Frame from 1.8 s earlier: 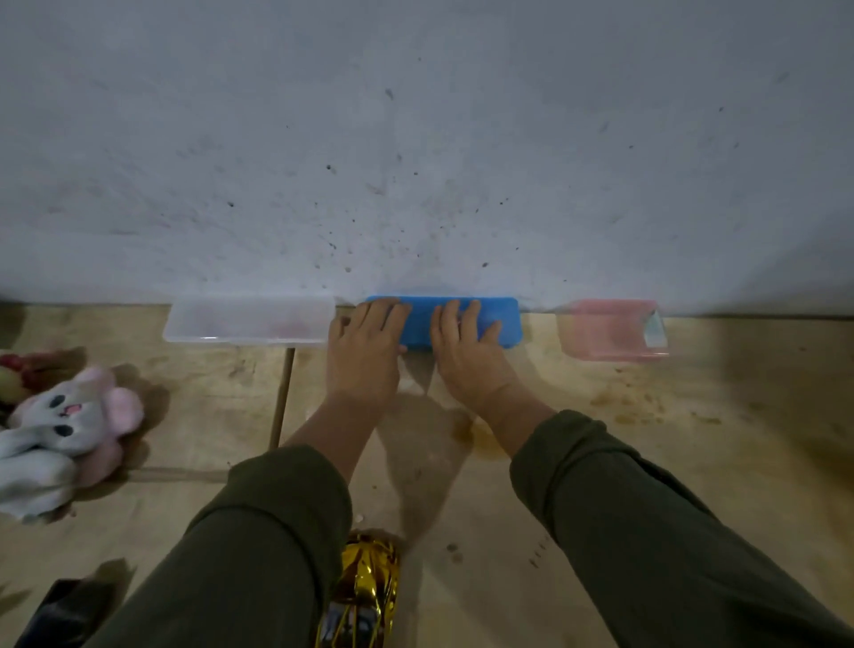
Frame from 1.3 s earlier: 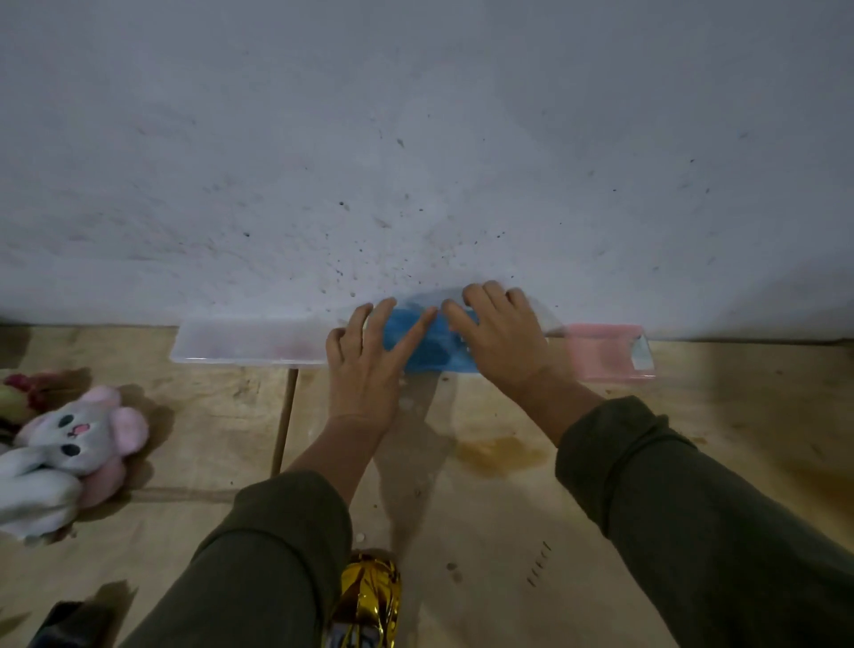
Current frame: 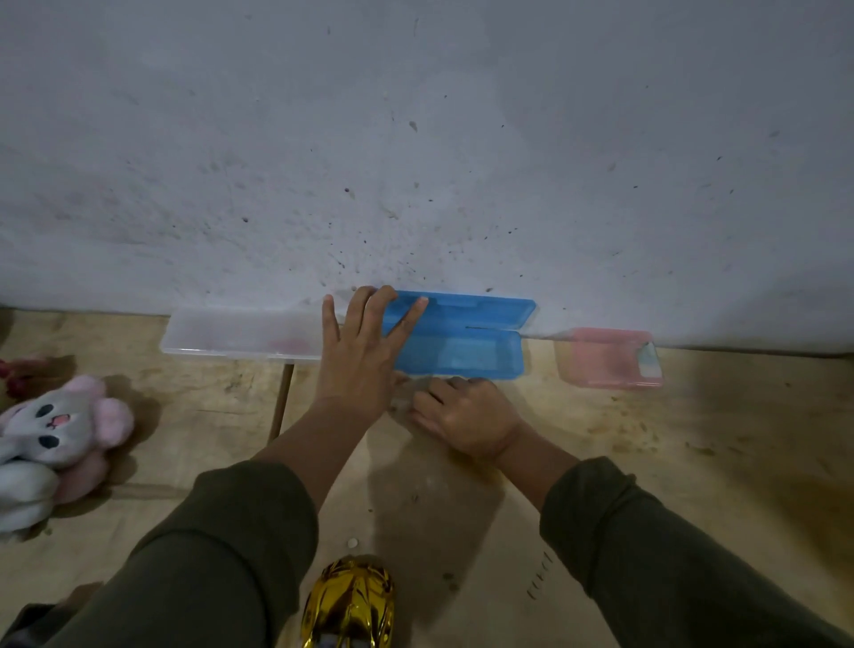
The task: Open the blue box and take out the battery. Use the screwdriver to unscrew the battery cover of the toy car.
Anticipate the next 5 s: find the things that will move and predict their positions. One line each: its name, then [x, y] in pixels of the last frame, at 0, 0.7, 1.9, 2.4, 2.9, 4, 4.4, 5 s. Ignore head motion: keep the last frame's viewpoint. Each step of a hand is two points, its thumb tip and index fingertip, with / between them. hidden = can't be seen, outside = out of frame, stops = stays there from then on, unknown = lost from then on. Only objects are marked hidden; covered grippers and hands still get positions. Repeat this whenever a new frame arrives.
clear plastic box: [246, 334] [246, 334] [261, 334] [240, 325] [231, 317] [234, 331] stops
gold toy car: [350, 611] [350, 611] [350, 611] [350, 611] [350, 611] [350, 611] [350, 611] [339, 647]
red and clear screwdriver: hidden hidden hidden hidden hidden [276, 333] [464, 599] hidden
left hand: [406, 366]/[417, 293] [392, 376]/[409, 304] [203, 354]/[215, 306] [216, 366]/[211, 297] [197, 344]/[159, 269] [206, 384]/[174, 290] [359, 642]/[315, 512] outside/[325, 608]
right hand: [409, 406]/[424, 398] [442, 360]/[458, 314] [288, 389]/[279, 335] [278, 352]/[250, 299] [243, 341]/[246, 305] [320, 378]/[273, 318] [476, 623]/[483, 547] outside/[446, 598]

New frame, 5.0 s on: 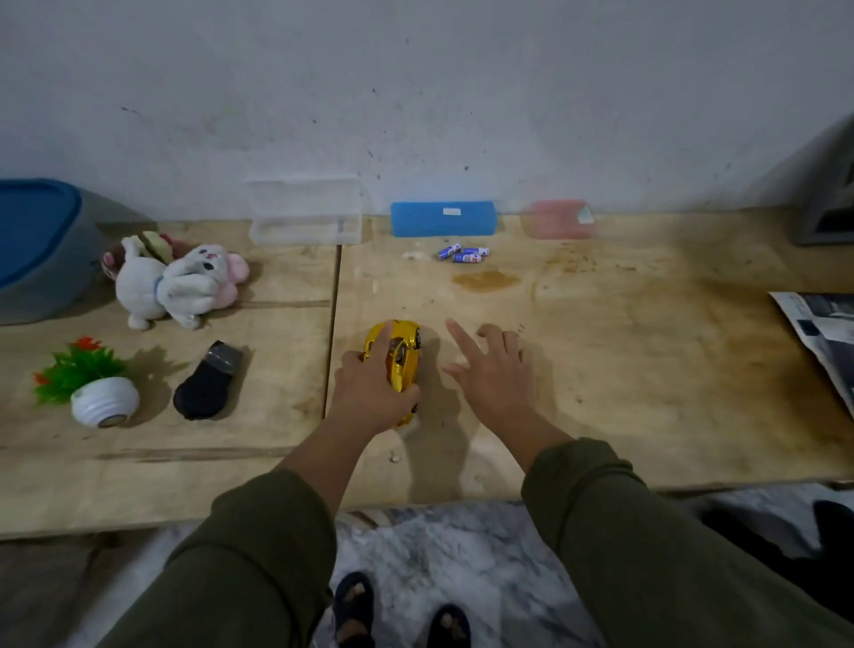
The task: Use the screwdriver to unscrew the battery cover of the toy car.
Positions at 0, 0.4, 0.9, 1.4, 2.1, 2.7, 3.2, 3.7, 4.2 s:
gold toy car: [394, 370] [386, 317] [389, 300] [414, 328] [411, 325] [408, 320] [416, 318] [398, 308] [401, 304]
red and clear screwdriver: hidden hidden hidden [491, 384] [451, 240] [447, 230] [406, 186] [388, 168] [388, 164]
black battery cover: hidden [383, 310] [371, 284] [407, 316] [408, 311] [406, 306] [412, 303] [394, 292] [397, 289]
left hand: [418, 384]/[385, 317] [391, 317]/[356, 262] [379, 292]/[373, 246] [419, 340]/[407, 291] [426, 333]/[403, 285] [423, 328]/[400, 280] [427, 326]/[407, 278] [411, 314]/[389, 269] [412, 313]/[391, 266]
right hand: [446, 360]/[454, 315] [365, 269]/[392, 230] [382, 237]/[392, 221] [463, 359]/[476, 316] [480, 228]/[491, 212] [473, 224]/[484, 208] [402, 204]/[407, 181] [391, 192]/[399, 185] [411, 180]/[401, 158]

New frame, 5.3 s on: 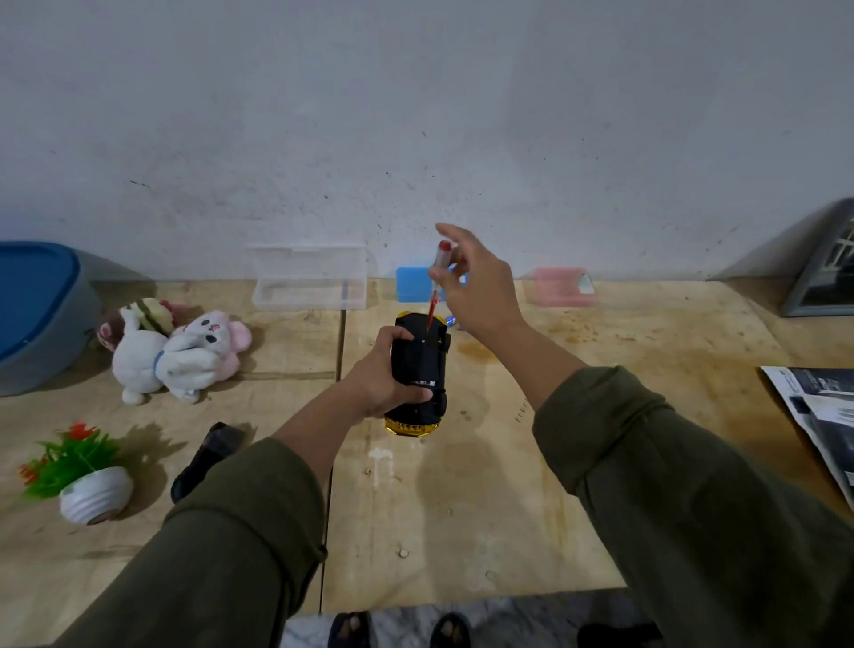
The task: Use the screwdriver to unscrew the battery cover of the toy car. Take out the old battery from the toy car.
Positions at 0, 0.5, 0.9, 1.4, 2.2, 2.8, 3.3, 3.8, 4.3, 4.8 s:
gold toy car: [418, 374] [395, 393] [422, 409] [444, 391] [422, 390] [402, 382] [395, 383] [390, 389] [393, 386] [371, 352]
red and clear screwdriver: [436, 285] [476, 397] [498, 462] stops
black battery cover: [418, 365] [397, 390] [425, 408] [498, 377] [516, 439] stops
blue and white battery: hidden hidden hidden [450, 380] [426, 384] [402, 366] [396, 317] [417, 367] hidden hidden
blue and white battery: hidden hidden hidden [451, 391] [428, 395] [394, 381] [385, 381] [383, 387] [380, 383] [416, 344]
blue and white battery: hidden hidden hidden [452, 402] [427, 405] [396, 392] [382, 393] [381, 400] [387, 398] [364, 365]
left hand: [430, 391]/[411, 339] [414, 418]/[392, 365] [442, 435]/[420, 381] [467, 417]/[442, 351] [448, 423]/[413, 348] [403, 410]/[389, 332] [386, 412]/[365, 320] [384, 421]/[363, 328] [387, 420]/[351, 322] [377, 383]/[319, 299]
right hand: [436, 267]/[439, 225] [482, 424]/[492, 386] [446, 385]/[459, 337] [503, 368]/[522, 323] [451, 395]/[444, 375] [411, 378]/[409, 353] [404, 317]/[401, 310] [394, 334]/[387, 334] [370, 383]/[374, 372] [390, 342]/[391, 345]

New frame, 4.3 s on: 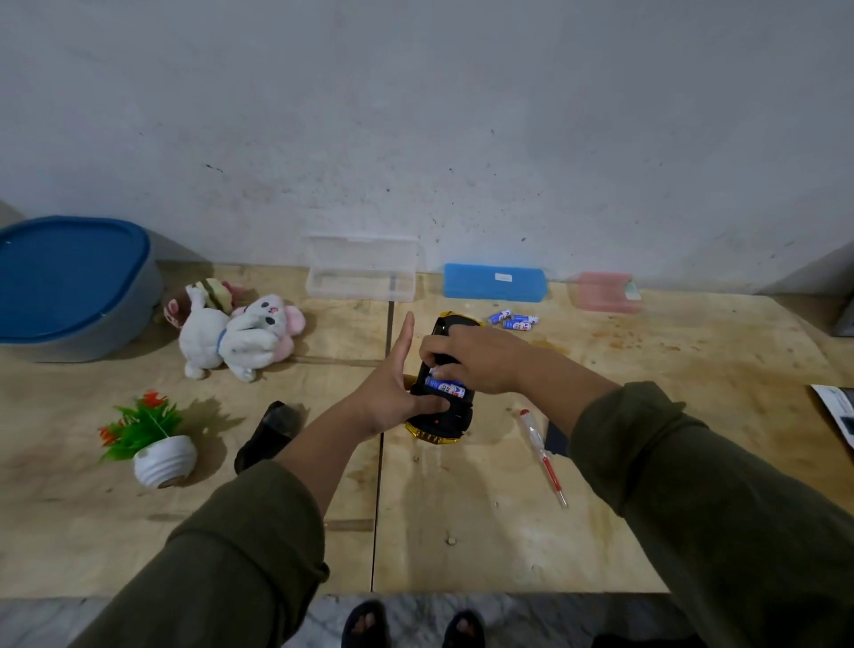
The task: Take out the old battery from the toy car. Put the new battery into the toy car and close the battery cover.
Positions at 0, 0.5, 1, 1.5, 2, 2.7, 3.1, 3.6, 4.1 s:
gold toy car: [444, 378] [424, 343] [423, 339] [440, 344] [454, 353] [428, 414] [432, 422] [418, 414] [418, 414]
blue and white battery: [440, 373] [476, 337] [477, 344] [478, 352] hidden hidden hidden hidden hidden
blue and white battery: [446, 387] [426, 354] [426, 350] [439, 354] [472, 323] [483, 386] [532, 384] hidden hidden
left hand: [446, 409]/[413, 312] [437, 373]/[387, 287] [435, 369]/[377, 288] [446, 375]/[388, 293] [463, 386]/[404, 297] [466, 431]/[401, 354] [492, 459]/[438, 374] [590, 312]/[578, 258] [602, 300]/[588, 267]
right hand: [431, 371]/[434, 362] [452, 334]/[450, 337] [455, 352]/[446, 353] [449, 352]/[446, 342] [444, 316]/[453, 268] [452, 389]/[459, 362] [503, 393]/[507, 363] [630, 303]/[621, 256] [608, 315]/[599, 282]

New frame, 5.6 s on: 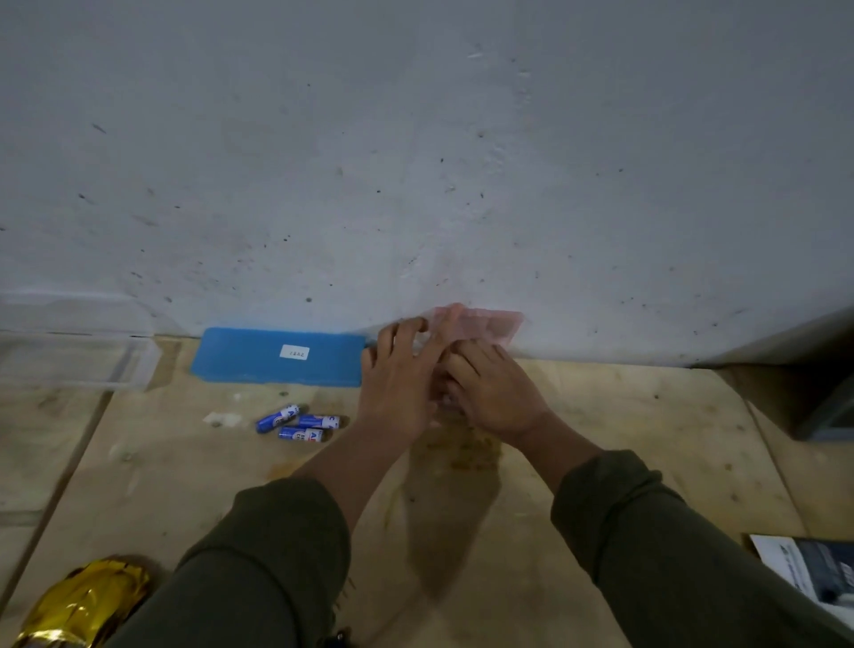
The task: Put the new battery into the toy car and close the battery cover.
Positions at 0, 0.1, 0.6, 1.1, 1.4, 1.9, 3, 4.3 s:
small pink box: [460, 347] [467, 354] [461, 377] stops
gold toy car: [83, 611] [83, 611] [83, 611] [83, 611] [83, 611] [83, 611] [105, 626] outside
blue and white battery: [278, 418] [278, 418] [278, 418] [278, 418] [285, 414] hidden hidden outside
blue and white battery: [319, 422] [319, 422] [319, 422] [319, 422] hidden hidden outside outside
left hand: [446, 387]/[446, 302] [442, 386]/[443, 304] [440, 410]/[446, 356] [273, 447]/[258, 379] [199, 493]/[186, 424] [198, 491]/[187, 422] outside outside
right hand: [442, 373]/[440, 362] [465, 354]/[470, 330] [474, 403]/[475, 396] [327, 435]/[324, 397] [250, 447]/[250, 405] [260, 432]/[298, 409] outside/[80, 577] outside

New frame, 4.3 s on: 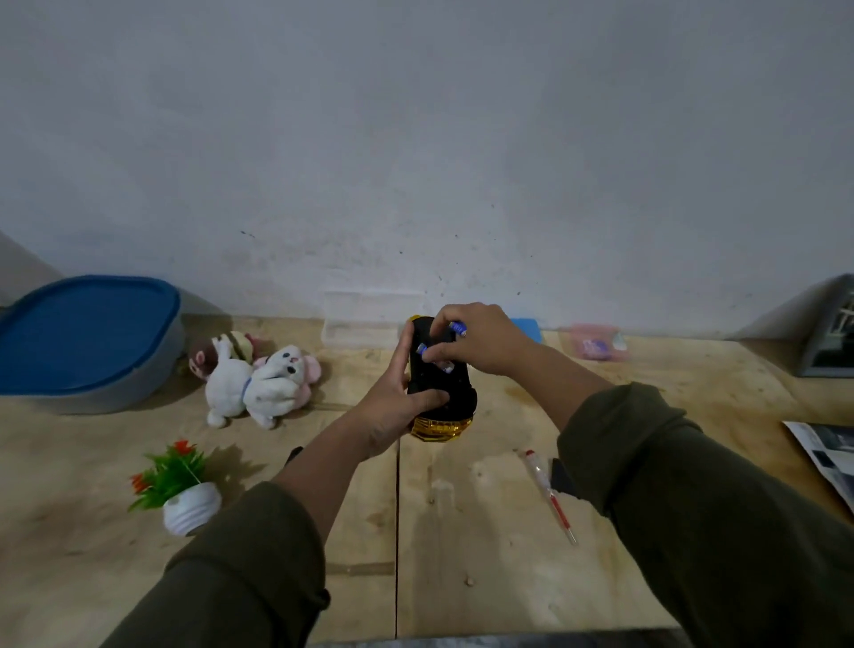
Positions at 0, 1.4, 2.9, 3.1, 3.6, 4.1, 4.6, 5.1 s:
gold toy car: [440, 378] [448, 349] [441, 345] [450, 346] [467, 347] [442, 339] [454, 348] [449, 339]
blue and white battery: [430, 353] [457, 342] [439, 345] [448, 339] [465, 343] [442, 338] [454, 345] [449, 337]
blue and white battery: hidden hidden hidden hidden [469, 331] [440, 317] [447, 332] [448, 327]
blue and white battery: [458, 327] [464, 324] [457, 318] [454, 283] [458, 297] [462, 310] [458, 312] [465, 279]
left hand: [450, 399]/[416, 322] [459, 367]/[421, 297] [450, 366]/[411, 293] [460, 361]/[423, 291] [478, 366]/[445, 292] [454, 360]/[414, 291] [468, 368]/[435, 293] [461, 360]/[425, 287]
right hand: [419, 353]/[431, 339] [456, 341]/[440, 336] [445, 335]/[453, 326] [424, 277]/[439, 298] [453, 234]/[456, 264] [446, 312]/[437, 308] [435, 328]/[433, 326] [465, 277]/[450, 284]

